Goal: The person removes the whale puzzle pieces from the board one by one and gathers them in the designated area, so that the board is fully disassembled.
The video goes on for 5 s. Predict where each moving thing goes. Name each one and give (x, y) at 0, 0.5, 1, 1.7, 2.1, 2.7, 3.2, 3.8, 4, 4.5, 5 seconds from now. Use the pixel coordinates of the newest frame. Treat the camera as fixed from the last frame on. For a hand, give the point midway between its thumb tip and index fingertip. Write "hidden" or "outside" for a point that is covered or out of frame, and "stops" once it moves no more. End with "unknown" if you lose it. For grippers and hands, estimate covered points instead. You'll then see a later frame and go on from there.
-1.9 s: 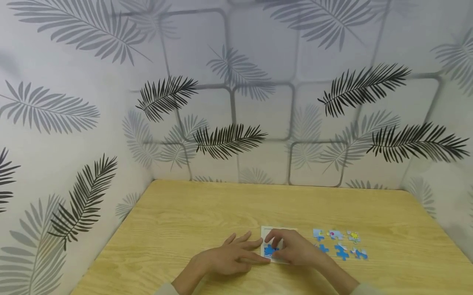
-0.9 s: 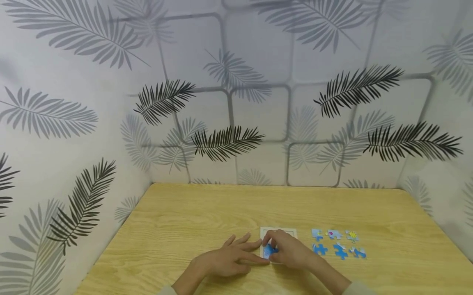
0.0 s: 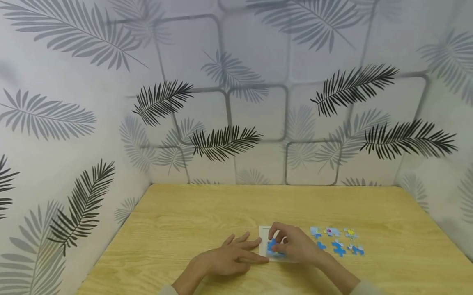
blue corner puzzle piece: (272, 245) (284, 246) (304, 247) (323, 264) stops
blue edge puzzle piece: (278, 254) (278, 254) (278, 254) (278, 254) (278, 254) (276, 251) (276, 251) (277, 246) (277, 246) (278, 244) (293, 243)
right hand: (268, 237) (280, 236) (299, 236) (311, 246) (291, 237) (273, 242) (272, 244) (273, 240) (273, 237) (272, 232) (287, 230)

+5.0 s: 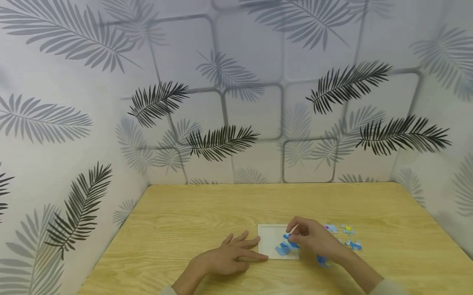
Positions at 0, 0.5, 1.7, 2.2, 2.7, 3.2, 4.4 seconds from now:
blue edge puzzle piece: (290, 241) (326, 249) (345, 264) stops
light blue corner puzzle piece: (283, 249) (283, 249) (283, 249) (283, 249) (282, 249) (282, 249) (302, 239)
right hand: (285, 228) (316, 234) (312, 229) (288, 230) (279, 237) (278, 241) (296, 226)

